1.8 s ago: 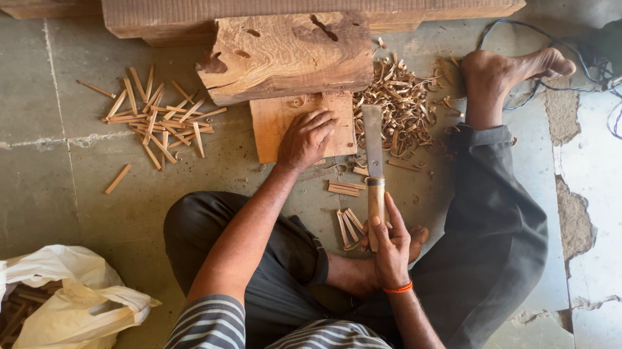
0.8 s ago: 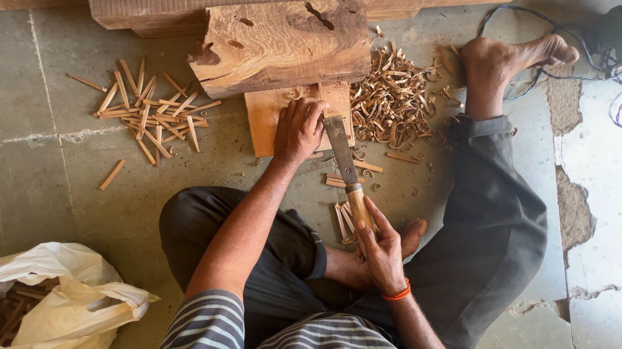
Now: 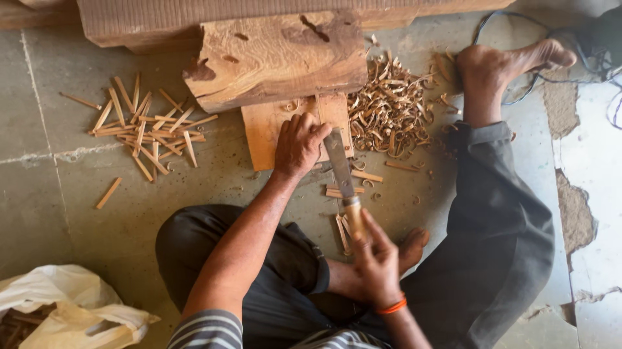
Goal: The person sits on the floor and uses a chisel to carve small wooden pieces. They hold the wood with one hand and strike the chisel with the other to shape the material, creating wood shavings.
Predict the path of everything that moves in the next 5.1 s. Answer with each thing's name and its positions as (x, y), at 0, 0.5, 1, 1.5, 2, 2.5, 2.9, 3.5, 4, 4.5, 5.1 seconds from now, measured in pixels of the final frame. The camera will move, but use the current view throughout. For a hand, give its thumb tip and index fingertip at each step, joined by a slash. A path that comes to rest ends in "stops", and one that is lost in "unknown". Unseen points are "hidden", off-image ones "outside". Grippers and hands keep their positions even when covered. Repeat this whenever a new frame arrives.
wood-handled chisel: (349, 195) (341, 180) (335, 159) (360, 189) (350, 192) (330, 160) (343, 175) (363, 166) (355, 171) (336, 173) (331, 160)
left hand: (317, 128)/(323, 131) (316, 127)/(322, 130) (320, 132)/(316, 123) (324, 135)/(321, 123) (315, 131)/(322, 129) (314, 133)/(320, 126) (315, 132)/(316, 115) (322, 131)/(317, 123) (318, 131)/(312, 124) (311, 130)/(313, 118) (313, 133)/(317, 125)
right hand: (358, 235)/(366, 212) (349, 211)/(353, 189) (349, 196)/(350, 176) (368, 229)/(372, 205) (358, 230)/(362, 206) (335, 196)/(342, 173) (350, 212)/(357, 188) (367, 206)/(372, 184) (360, 211)/(364, 188) (346, 211)/(351, 187) (337, 195)/(343, 174)

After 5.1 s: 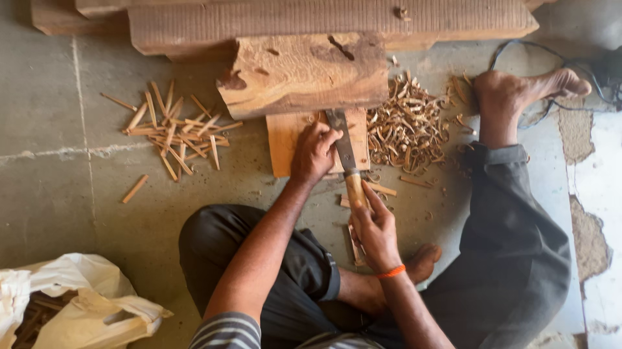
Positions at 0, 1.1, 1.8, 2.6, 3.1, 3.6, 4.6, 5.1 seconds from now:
wood-handled chisel: (350, 169) (362, 175) (348, 169) (387, 197) (391, 195) (411, 197) (370, 195) (374, 193)
left hand: (332, 142)/(338, 134) (335, 140)/(332, 134) (333, 141)/(334, 125) (339, 139)/(338, 127) (350, 136)/(351, 135) (338, 132)/(347, 131) (339, 147)/(337, 136) (340, 149)/(336, 141)
right hand: (354, 204)/(361, 184) (371, 215)/(374, 193) (351, 201)/(358, 179) (397, 237)/(396, 216) (398, 235)/(398, 214) (413, 235)/(415, 215) (378, 234)/(383, 211) (381, 233)/(386, 210)

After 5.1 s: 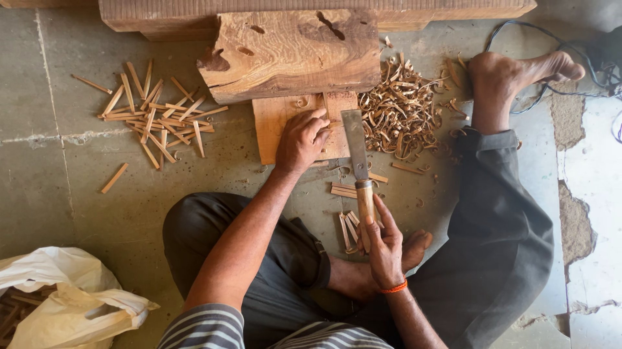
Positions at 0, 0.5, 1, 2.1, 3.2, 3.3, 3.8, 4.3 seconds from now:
wood-handled chisel: (363, 179) (347, 170) (341, 161) (339, 160) (349, 198) (350, 196) (365, 186) (375, 182)
small wooden peg: hidden hidden hidden hidden (287, 105) (248, 112) hidden hidden
left hand: (329, 133)/(325, 125) (327, 128)/(328, 120) (324, 129)/(326, 116) (323, 130)/(328, 124) (276, 110)/(274, 107) (234, 108)/(232, 105) (276, 188)/(270, 182) (221, 125)/(222, 126)
right hand: (369, 220)/(374, 197) (353, 206)/(359, 183) (348, 199)/(353, 177) (343, 199)/(352, 175) (359, 235)/(360, 215) (358, 231)/(357, 212) (389, 222)/(391, 200) (393, 217)/(393, 199)

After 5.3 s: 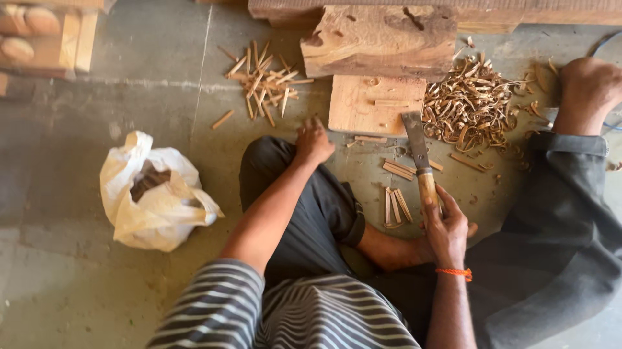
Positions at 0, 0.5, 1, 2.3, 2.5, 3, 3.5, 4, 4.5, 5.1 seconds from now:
wood-handled chisel: (423, 168) (421, 165) (417, 159) (524, 178) (516, 177) (475, 163) (429, 165) (426, 165) (417, 168) (407, 167)
small wooden peg: (398, 172) (398, 172) (398, 172) (406, 152) (407, 149) (389, 82) (399, 106) (400, 110) stops
left hand: (339, 149)/(323, 123) (258, 100)/(256, 99) (257, 105)/(255, 105) (412, 168)/(413, 163) (403, 138)/(407, 124) (389, 97)/(382, 94) (394, 121)/(390, 106) (394, 123)/(394, 108) (394, 125)/(399, 103) (389, 118)/(395, 99)
right hand: (428, 201)/(436, 188) (424, 195)/(432, 183) (418, 189)/(427, 178) (516, 224)/(491, 213) (507, 221)/(481, 213) (472, 202)/(464, 188) (425, 201)/(438, 185) (421, 201)/(437, 184) (415, 206)/(430, 189) (403, 204)/(419, 189)

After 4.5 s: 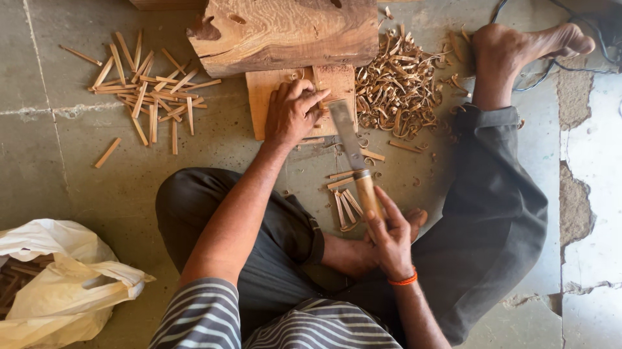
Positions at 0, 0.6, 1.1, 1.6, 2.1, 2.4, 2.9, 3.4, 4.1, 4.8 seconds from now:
wood-handled chisel: (360, 170) (350, 171) (349, 173) (349, 173) (339, 138) (333, 141) (365, 165) (354, 174) (351, 175) (384, 152)
right hand: (368, 214)/(376, 188) (355, 216)/(366, 192) (354, 216)/(366, 193) (353, 221)/(365, 196) (344, 183)/(354, 161) (339, 178)/(348, 159) (372, 211)/(379, 186) (360, 219)/(369, 195) (354, 221)/(364, 198) (382, 200)/(393, 177)

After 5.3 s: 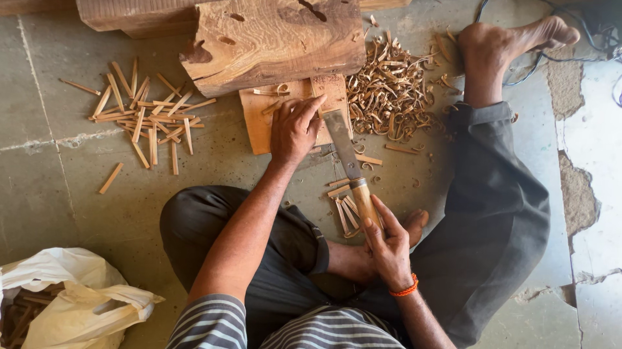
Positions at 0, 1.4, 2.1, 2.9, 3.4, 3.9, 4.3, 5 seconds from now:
wood-handled chisel: (356, 178) (352, 177) (338, 151) (392, 164) (373, 163) (348, 173) (336, 148) (326, 147)
small wooden peg: (328, 111) (325, 111) (319, 105) (312, 98) hidden hidden hidden hidden
left hand: (319, 118)/(322, 96) (317, 120)/(318, 100) (314, 113)/(322, 110) (303, 93)/(304, 89) (328, 132)/(323, 116) (318, 119)/(321, 106) (314, 117)/(321, 110) (315, 119)/(315, 103)
right hand: (367, 222)/(373, 198) (365, 220)/(370, 198) (344, 189)/(352, 164) (392, 212)/(403, 189) (378, 206)/(385, 184) (358, 212)/(365, 191) (346, 188)/(353, 165) (335, 180)/(339, 161)

